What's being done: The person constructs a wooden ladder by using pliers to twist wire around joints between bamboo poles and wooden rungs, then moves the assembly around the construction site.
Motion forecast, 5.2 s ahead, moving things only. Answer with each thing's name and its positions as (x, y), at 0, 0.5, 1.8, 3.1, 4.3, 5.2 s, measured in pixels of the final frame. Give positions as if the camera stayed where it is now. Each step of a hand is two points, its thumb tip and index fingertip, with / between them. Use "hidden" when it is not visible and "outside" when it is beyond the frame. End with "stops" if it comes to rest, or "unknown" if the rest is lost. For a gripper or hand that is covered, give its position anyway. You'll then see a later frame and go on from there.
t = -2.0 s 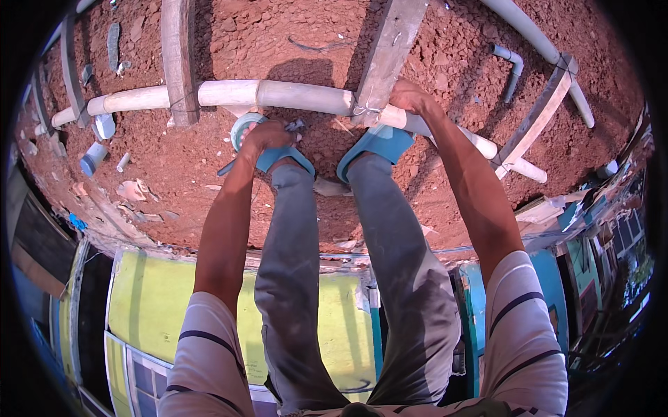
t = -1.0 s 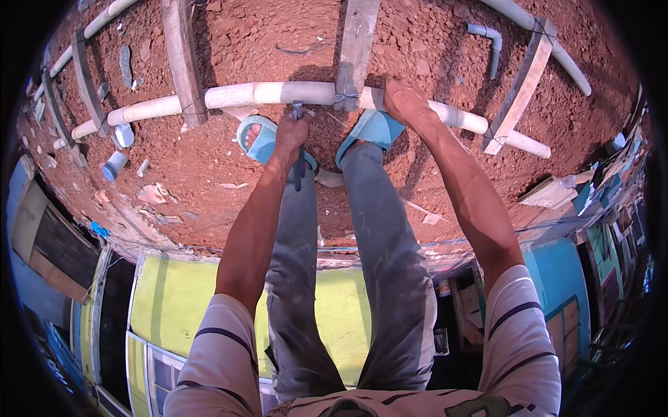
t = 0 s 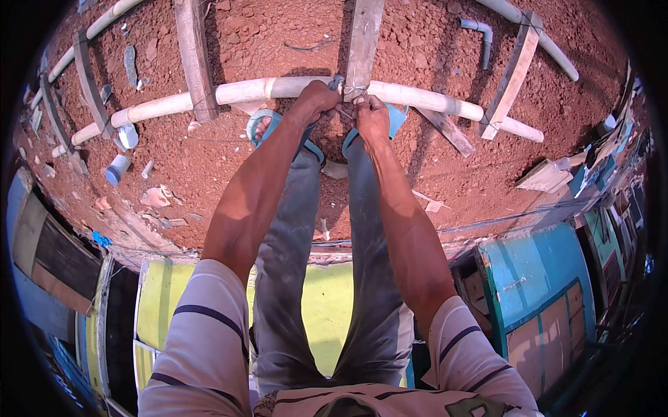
pliers with black and orange handles: (322, 102) (321, 120) (337, 89) (324, 80) (336, 31) (334, 157)
thin metal tie wire: (349, 108) (349, 114) (348, 92) (340, 96) (302, 106) (295, 111)
left hand: (339, 102)/(338, 107) (339, 95)/(340, 100) (350, 90)/(342, 92) (339, 90)/(330, 95) (351, 38)/(346, 36) (339, 86)/(328, 95)
right hand: (363, 101)/(356, 105) (367, 98)/(359, 98) (351, 83)/(348, 89) (352, 93)/(351, 93) (340, 87)/(321, 73) (325, 162)/(329, 157)

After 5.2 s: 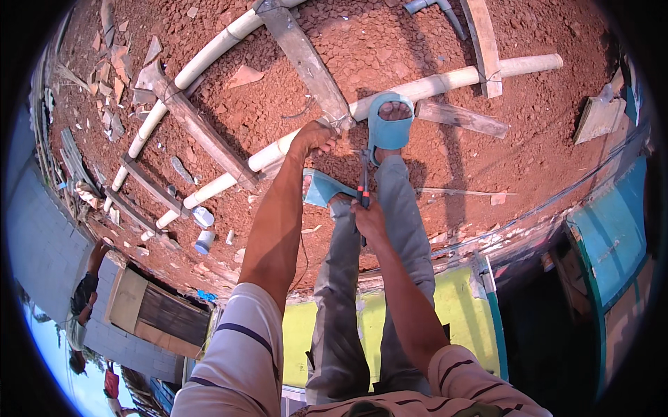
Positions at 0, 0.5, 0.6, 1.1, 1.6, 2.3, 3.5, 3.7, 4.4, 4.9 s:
pliers with black and orange handles: (363, 192) (344, 178) (325, 178) (321, 171) (313, 174) (309, 177) (325, 170) (321, 171) (334, 170) (326, 169)
thin metal tie wire: (313, 167) (338, 132) (326, 136) (325, 133) (294, 231) hidden (295, 233) hidden hidden hidden
left hand: (339, 130)/(337, 140) (330, 137)/(330, 133) (320, 140)/(317, 141) (318, 141)/(318, 139) (319, 144)/(309, 134) (326, 164)/(319, 173) (332, 161)/(315, 165) (336, 159)/(329, 171) (337, 161)/(336, 174) (333, 164)/(325, 173)
right hand: (355, 200)/(360, 193) (334, 187)/(335, 187) (314, 186)/(314, 186) (309, 178)/(309, 178) (298, 169)/(293, 171) (283, 203)/(286, 194) (304, 190)/(307, 198) (304, 180)/(300, 182) (332, 197)/(341, 189) (317, 196)/(327, 189)

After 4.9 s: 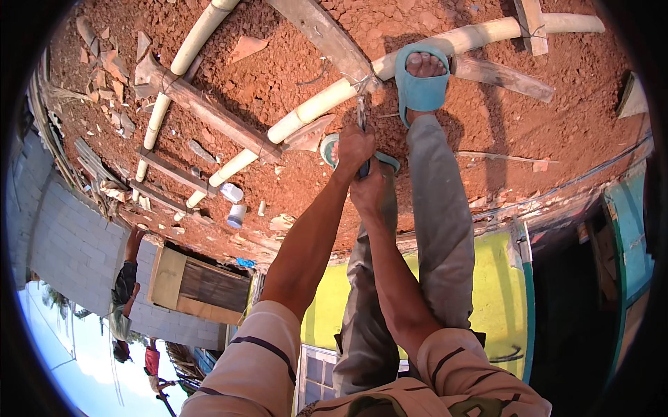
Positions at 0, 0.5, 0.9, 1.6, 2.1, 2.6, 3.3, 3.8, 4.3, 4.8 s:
pliers with black and orange handles: (362, 136) (367, 142) (374, 140) (365, 135) (369, 132) (376, 196) (428, 171) (335, 247) (320, 290) (283, 259)
thin metal tie wire: hidden (328, 223) (347, 222) (379, 220) (387, 210) (396, 265) (401, 221) (339, 288) (301, 256) (274, 232)
left hand: (370, 129)/(362, 139) (384, 121)/(381, 134) (385, 123)/(386, 132) (328, 130)/(333, 138) (321, 169)/(331, 167) (360, 181)/(374, 180) (319, 265)/(335, 255) (310, 293)/(321, 281) (312, 293)/(317, 291) (274, 261)/(277, 262)
right hand: (354, 167)/(365, 158) (357, 161)/(348, 160) (362, 175)/(385, 164) (352, 140)/(349, 150) (359, 128)/(359, 139) (370, 220)/(374, 221) (419, 184)/(417, 191) (342, 281)/(350, 264) (322, 315)/(317, 298) (267, 235)/(264, 214)

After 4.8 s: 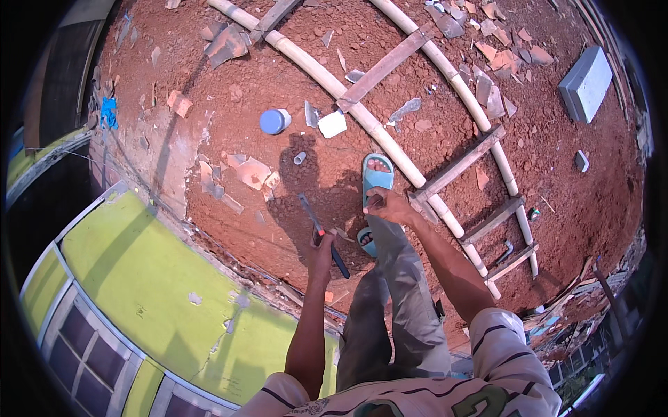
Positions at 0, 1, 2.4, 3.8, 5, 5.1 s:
pliers with black and orange handles: (322, 234) (322, 183) (338, 167) stops
thin metal tie wire: (360, 214) (409, 182) (365, 147) (363, 125) stops
left hand: (332, 232)/(328, 234) (329, 188)/(315, 188) (364, 149)/(365, 143) (358, 146)/(358, 138) (364, 143)/(365, 140) (364, 141)/(366, 139)
right hand: (366, 212)/(369, 192) (411, 180)/(420, 166) (406, 181)/(415, 165) (365, 95)/(369, 95) (370, 134)/(368, 138) (369, 135)/(367, 137)

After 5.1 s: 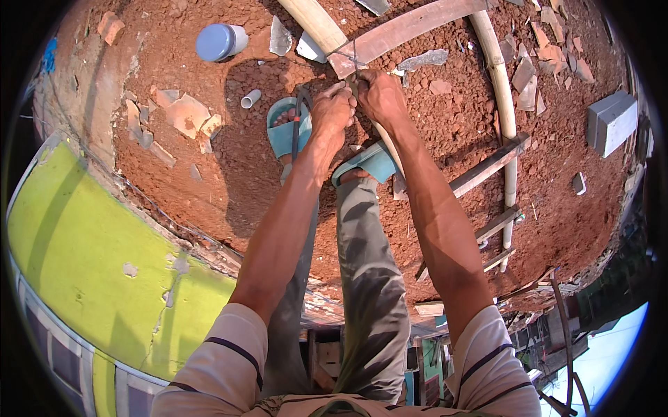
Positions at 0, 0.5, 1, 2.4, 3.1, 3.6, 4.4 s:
pliers with black and orange handles: (302, 118) (302, 118) (302, 118) (302, 118) (302, 118) (310, 122) (333, 142)
thin metal tie wire: (355, 73) (361, 70) (362, 67) (343, 49) (328, 60) (336, 64) (348, 66)
left hand: (353, 90)/(357, 86) (364, 82)/(363, 77) (359, 88)/(357, 76) (360, 72)/(343, 66) (310, 63)/(305, 61) (324, 75)/(331, 80) (349, 76)/(358, 74)
right hand: (363, 81)/(359, 84) (366, 78)/(362, 75) (360, 87)/(371, 79) (341, 82)/(346, 69) (349, 72)/(335, 78) (335, 119)/(338, 120) (321, 137)/(323, 131)

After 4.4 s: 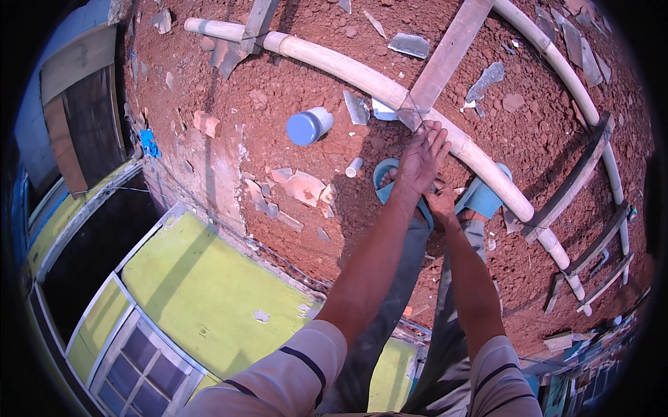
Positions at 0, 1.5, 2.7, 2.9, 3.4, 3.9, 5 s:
pliers with black and orange handles: (435, 189) (455, 207) (494, 181) (488, 165) (457, 149) (452, 152) (455, 161)
thin metal tie wire: (420, 117) (427, 130) (422, 125) (423, 125) (419, 123) (419, 126) (419, 116)
left hand: (421, 129)/(430, 122) (445, 221)/(452, 215) (431, 127)/(430, 138) (434, 135)/(429, 137) (429, 140)/(426, 139) (426, 142)/(422, 136) (462, 139)/(463, 146)
right hand: (423, 188)/(424, 181) (451, 221)/(452, 217) (490, 207)/(496, 174) (499, 184)/(492, 152) (468, 166)/(459, 145) (462, 163)/(455, 147) (460, 188)/(460, 190)

